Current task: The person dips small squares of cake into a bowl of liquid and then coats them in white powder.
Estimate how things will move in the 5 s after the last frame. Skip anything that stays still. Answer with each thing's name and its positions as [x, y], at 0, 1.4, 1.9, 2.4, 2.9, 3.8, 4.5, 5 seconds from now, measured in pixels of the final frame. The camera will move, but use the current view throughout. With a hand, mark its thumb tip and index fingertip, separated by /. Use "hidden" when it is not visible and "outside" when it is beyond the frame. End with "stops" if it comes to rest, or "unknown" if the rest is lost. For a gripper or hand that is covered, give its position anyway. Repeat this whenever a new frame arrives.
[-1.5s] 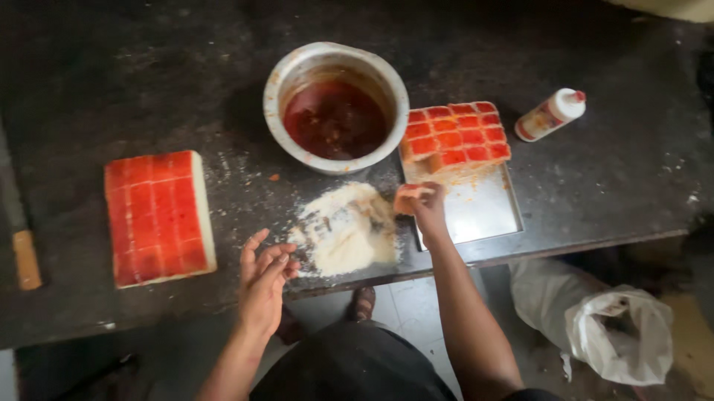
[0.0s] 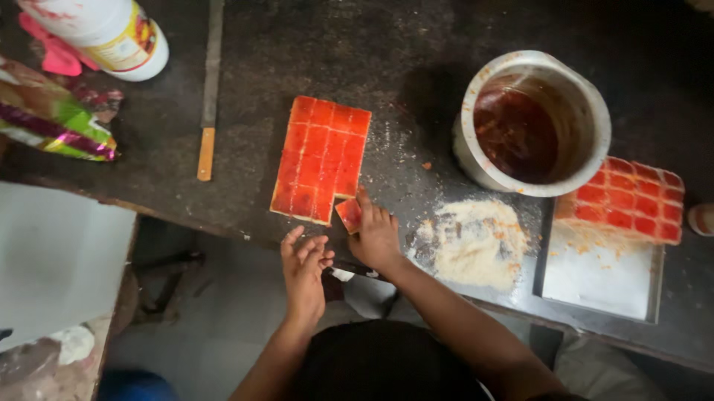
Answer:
red-topped cake square: [349, 214] [495, 136] [502, 136] [498, 126] [503, 122] [563, 102] [572, 86] [556, 246]
left hand: [318, 245]/[301, 227] [422, 255]/[393, 235] [421, 248]/[394, 224] [418, 238]/[392, 214] [427, 229]/[401, 206] [416, 237]/[390, 215] [379, 225]/[363, 197] [377, 214]/[372, 186]
right hand: [348, 235]/[364, 185] [488, 145]/[482, 108] [492, 150]/[488, 103] [492, 138]/[502, 93] [500, 131]/[498, 110] [565, 102]/[576, 53] [566, 89]/[590, 63] [548, 246]/[593, 245]

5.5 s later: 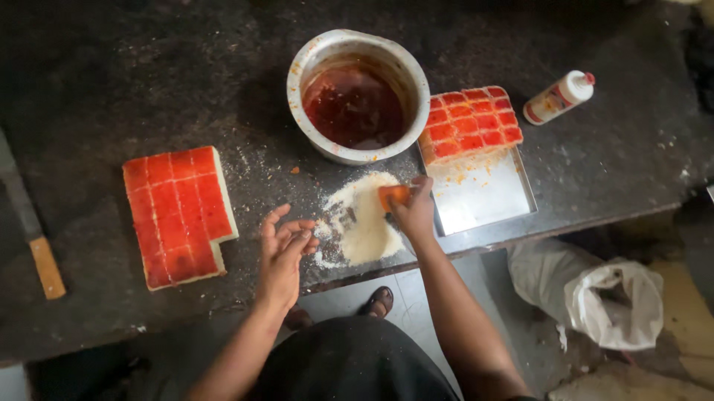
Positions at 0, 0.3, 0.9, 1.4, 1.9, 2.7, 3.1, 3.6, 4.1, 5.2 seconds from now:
red-topped cake square: [393, 197] [382, 192] [375, 197] [383, 191] [488, 173] [531, 150] stops
red-topped cake square: [219, 222] [219, 222] [219, 222] [219, 222] [219, 222] [219, 222] [219, 222] [248, 212] [371, 118] [353, 109]
left hand: [303, 232]/[287, 208] [304, 237]/[286, 214] [291, 235]/[275, 210] [310, 229]/[293, 204] [407, 208]/[390, 183] [404, 213]/[382, 190] [270, 256]/[246, 245] [214, 284]/[195, 274] [273, 254]/[246, 244] [278, 251]/[249, 238]
right hand: [391, 197]/[415, 183] [383, 191]/[394, 182] [370, 202]/[391, 174] [377, 204]/[396, 167] [486, 186]/[496, 166] [514, 150]/[559, 137] [292, 252]/[282, 203] [252, 230]/[264, 174] [370, 118]/[370, 74] [362, 125]/[350, 87]

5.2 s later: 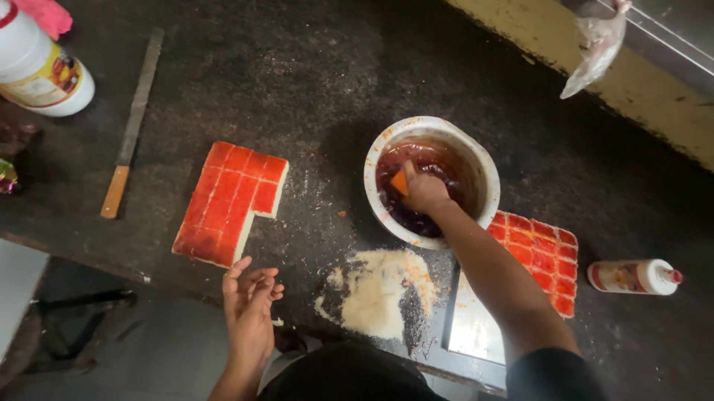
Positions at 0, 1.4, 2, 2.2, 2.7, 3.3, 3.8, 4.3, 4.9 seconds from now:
red-topped cake square: [402, 182] [448, 167] [434, 183] [433, 226] [401, 306] [392, 260] [388, 273] [480, 294] [558, 295]
left hand: [265, 283]/[248, 259] [270, 285]/[253, 261] [254, 282]/[244, 255] [240, 274]/[239, 248] [268, 276]/[274, 251] [273, 275]/[276, 249] [301, 284]/[296, 255] [362, 292]/[356, 264] [407, 309]/[401, 278]
right hand: [403, 199]/[408, 160] [460, 160]/[459, 145] [442, 176]/[462, 158] [440, 236]/[470, 221] [403, 304]/[433, 304] [380, 267]/[413, 251] [393, 271]/[408, 261] [482, 292]/[497, 282] [530, 290]/[557, 300]

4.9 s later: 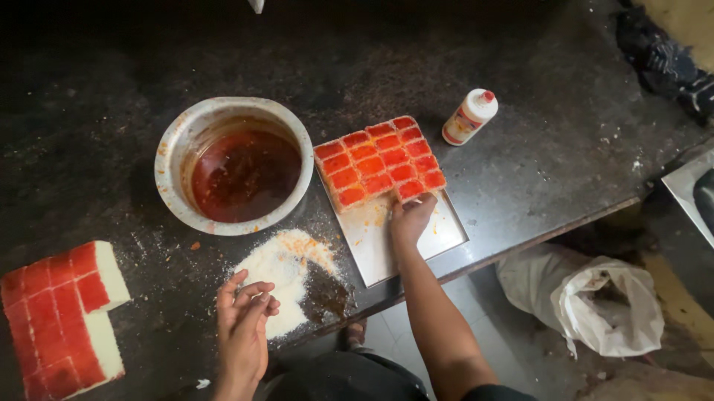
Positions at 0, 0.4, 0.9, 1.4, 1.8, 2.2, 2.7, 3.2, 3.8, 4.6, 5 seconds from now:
red-topped cake square: [95, 292] [95, 292] [95, 292] [120, 272] [250, 180] [256, 170] [258, 167] [248, 161] [242, 154] [231, 127] [226, 197]
left hand: [263, 297]/[247, 272] [247, 303]/[230, 279] [129, 376]/[111, 358] outside/[47, 391] [94, 393]/[71, 378] [110, 394]/[80, 385] [92, 397]/[60, 387] [78, 392]/[48, 381] [73, 386]/[46, 372] [46, 380]/[25, 359] [54, 384]/[43, 359]
right hand: [398, 198]/[421, 192] [391, 200]/[416, 195] [121, 323]/[101, 273] [123, 279]/[139, 232] [244, 170]/[239, 139] [259, 179]/[246, 136] [263, 167]/[257, 127] [244, 159]/[244, 123] [245, 167]/[241, 128] [237, 133]/[234, 117] [234, 212]/[233, 182]

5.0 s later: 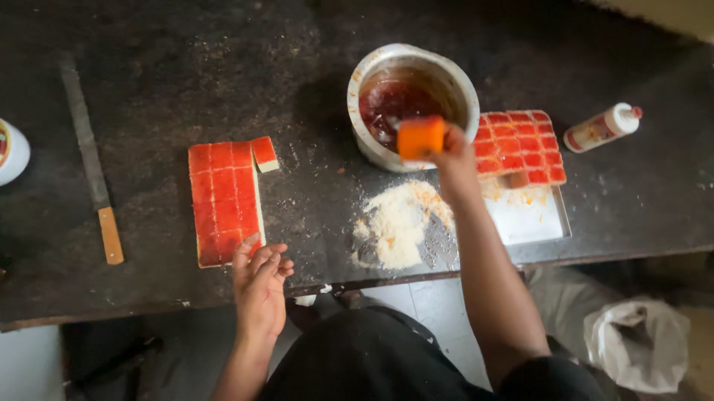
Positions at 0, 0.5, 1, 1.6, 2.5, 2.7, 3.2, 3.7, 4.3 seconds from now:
red-topped cake square: [421, 138] [394, 212] [399, 206] [425, 206] [526, 169] [525, 181] stops
red-topped cake square: [264, 151] [264, 151] [264, 151] [264, 151] [264, 151] [264, 151] [264, 151] [264, 151] [408, 113]
left hand: [273, 258]/[257, 236] [283, 251]/[271, 228] [322, 238]/[307, 216] [388, 231]/[365, 206] [421, 224]/[400, 196] [422, 225]/[400, 198] [414, 225]/[391, 198] [312, 264]/[289, 247] [261, 271]/[241, 256]
right hand: [426, 152]/[430, 126] [403, 212]/[412, 198] [398, 215]/[410, 187] [419, 217]/[431, 179] [508, 188]/[538, 182] [506, 179]/[534, 179] [501, 185]/[526, 182] [301, 189]/[293, 138] [398, 122]/[425, 87]

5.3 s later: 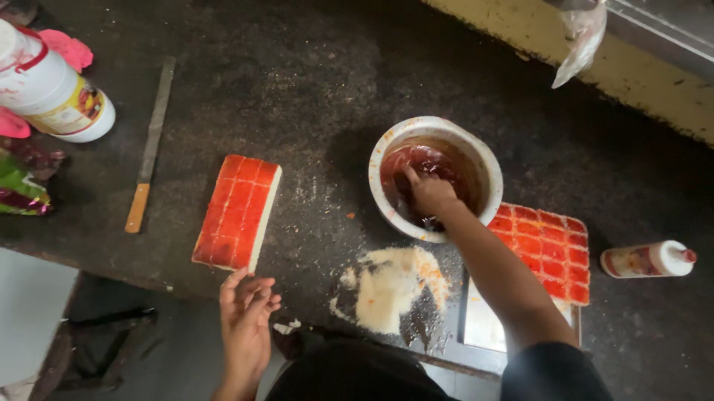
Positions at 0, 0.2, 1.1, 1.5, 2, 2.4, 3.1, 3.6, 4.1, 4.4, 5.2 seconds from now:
red-topped cake square: [406, 182] [418, 193] [408, 186] [401, 183] [411, 188] [413, 182] [402, 183] [391, 191] [393, 190] [417, 169] [441, 270]
left hand: [262, 291]/[245, 269] [255, 286]/[237, 262] [237, 266]/[224, 245] [239, 264]/[226, 243] [238, 265]/[225, 242] [241, 266]/[226, 243] [243, 265]/[230, 243] [237, 261]/[226, 238] [219, 271]/[211, 247] [199, 270]/[190, 245] [278, 276]/[274, 250]
right hand: [412, 200]/[409, 159] [418, 187]/[429, 150] [412, 194]/[421, 159] [404, 194]/[415, 157] [414, 191]/[427, 157] [413, 182]/[432, 157] [406, 193]/[411, 156] [431, 164]/[443, 149] [386, 193]/[386, 189] [432, 171]/[435, 158] [440, 262]/[471, 259]

